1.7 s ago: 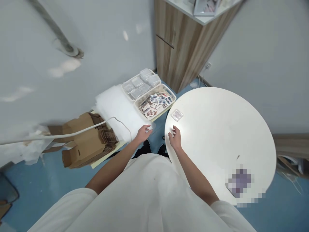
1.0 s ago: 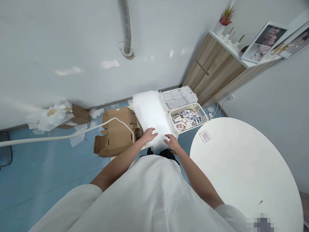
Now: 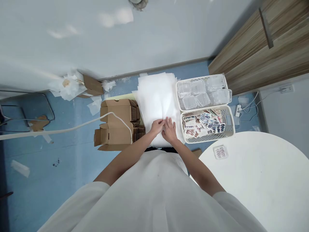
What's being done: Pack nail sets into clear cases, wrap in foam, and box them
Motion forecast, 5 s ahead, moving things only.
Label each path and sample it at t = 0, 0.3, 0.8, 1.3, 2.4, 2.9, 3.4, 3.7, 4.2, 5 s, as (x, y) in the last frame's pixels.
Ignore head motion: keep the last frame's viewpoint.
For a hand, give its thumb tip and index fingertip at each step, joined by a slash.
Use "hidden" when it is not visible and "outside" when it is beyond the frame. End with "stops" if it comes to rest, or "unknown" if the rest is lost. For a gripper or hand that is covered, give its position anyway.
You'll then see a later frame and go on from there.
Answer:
white foam sheet: (159, 108) (158, 108) (159, 110) (157, 112) (207, 158) (226, 192) (220, 187) stops
left hand: (165, 122)/(167, 123) (161, 120)/(162, 122) (161, 121)/(161, 119) (160, 124)/(159, 118) (189, 155)/(190, 138) (209, 182)/(219, 176) (204, 182)/(210, 177) (203, 182)/(210, 178) (199, 186)/(206, 184) (204, 187)/(211, 183)
right hand: (165, 131)/(163, 120) (165, 129)/(163, 120) (165, 123)/(165, 117) (166, 124)/(163, 115) (220, 180)/(236, 176) (231, 210)/(254, 220) (218, 199)/(234, 203) (218, 198)/(233, 204) (202, 203)/(207, 198) (208, 206)/(214, 199)

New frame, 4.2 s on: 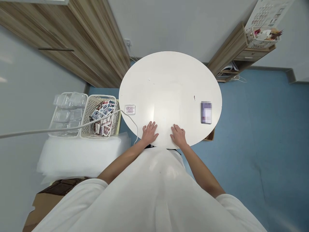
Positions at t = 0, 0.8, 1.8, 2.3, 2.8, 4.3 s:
clear case with nail set: (130, 110) (130, 110) (129, 110) (141, 112) (168, 120) (169, 125)
left hand: (157, 134)/(158, 126) (159, 129)/(160, 121) (127, 116)/(126, 111) (137, 118)/(138, 113) (163, 126)/(164, 121) (154, 138)/(160, 135)
right hand: (172, 134)/(171, 128) (176, 129)/(173, 123) (134, 117)/(136, 110) (144, 121)/(146, 113) (173, 129)/(171, 122) (173, 137)/(172, 138)

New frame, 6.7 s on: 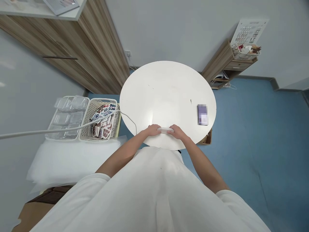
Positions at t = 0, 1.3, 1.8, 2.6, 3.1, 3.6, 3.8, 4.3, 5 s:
left hand: (160, 132)/(161, 132) (160, 131)/(161, 123) (161, 140)/(163, 132) (153, 127)/(150, 130) (152, 127)/(150, 128) (154, 127)/(153, 122) (163, 133)/(165, 127) (166, 140)/(169, 129) (166, 135)/(167, 126)
right hand: (168, 132)/(168, 132) (172, 134)/(173, 127) (167, 140)/(168, 133) (172, 127)/(173, 128) (174, 127)/(175, 127) (178, 130)/(182, 126) (175, 128)/(179, 123) (172, 128)/(175, 127) (168, 127)/(165, 125)

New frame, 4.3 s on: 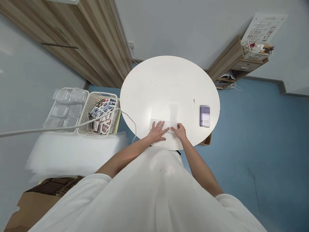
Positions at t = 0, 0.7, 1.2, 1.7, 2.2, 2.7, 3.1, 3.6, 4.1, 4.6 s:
white foam sheet: (165, 120) (162, 121) (160, 121) (158, 124) (162, 120) (162, 120) (162, 119) (164, 127) (165, 123) (165, 122)
left hand: (166, 139)/(169, 128) (165, 135)/(167, 125) (159, 134)/(156, 125) (153, 131)/(152, 128) (162, 133)/(163, 132) (162, 134)/(163, 131) (162, 133)/(164, 127) (162, 133)/(162, 128) (161, 129)/(160, 125) (160, 126)/(160, 122)
right hand: (172, 127)/(175, 126) (168, 126)/(166, 124) (164, 131)/(164, 121) (162, 135)/(162, 124) (163, 134)/(163, 124) (164, 128)/(163, 125) (166, 133)/(166, 123) (164, 140)/(162, 132) (166, 128)/(164, 128) (168, 125)/(168, 123)

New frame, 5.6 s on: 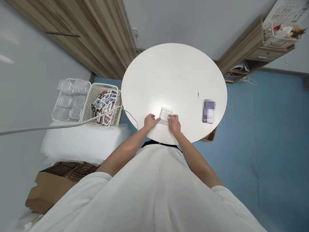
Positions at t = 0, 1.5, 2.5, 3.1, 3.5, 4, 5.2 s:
white foam sheet: (166, 116) (136, 103) (132, 100) stops
flat brown cardboard box: (51, 189) (51, 189) (51, 189) (51, 189) (51, 189) (51, 189) (54, 201)
left hand: (160, 119)/(156, 117) (133, 109)/(133, 105) (128, 107)/(127, 103) (124, 122)/(122, 118) (105, 145)/(104, 139) (75, 197)/(72, 192) (74, 204)/(82, 198)
right hand: (169, 119)/(168, 116) (141, 111)/(142, 104) (141, 108)/(141, 101) (150, 111)/(149, 109) (119, 119)/(120, 117) (83, 179)/(79, 171) (94, 191)/(95, 187)

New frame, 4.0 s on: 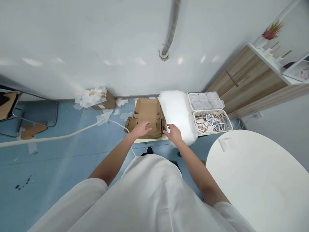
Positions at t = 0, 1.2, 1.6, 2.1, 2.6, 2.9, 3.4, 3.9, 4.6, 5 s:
flat brown cardboard box: (146, 118) (147, 116) (149, 114) (164, 117) (213, 137) (244, 169) (246, 192) (243, 191) (240, 188) (239, 187)
left hand: (152, 129)/(151, 124) (144, 129)/(145, 131) (147, 131)/(150, 131) (156, 130)/(153, 121) (184, 138)/(182, 129) (208, 154)/(205, 147) (224, 164)/(224, 163) (226, 167)/(227, 166) (222, 192)/(235, 189) (223, 187)/(238, 185)
right hand: (164, 131)/(167, 125) (152, 139)/(153, 137) (163, 122)/(168, 120) (179, 127)/(178, 123) (225, 160)/(222, 160) (255, 199)/(252, 196) (257, 228)/(252, 223) (247, 226)/(241, 218) (270, 217)/(267, 216) (260, 208)/(253, 207)

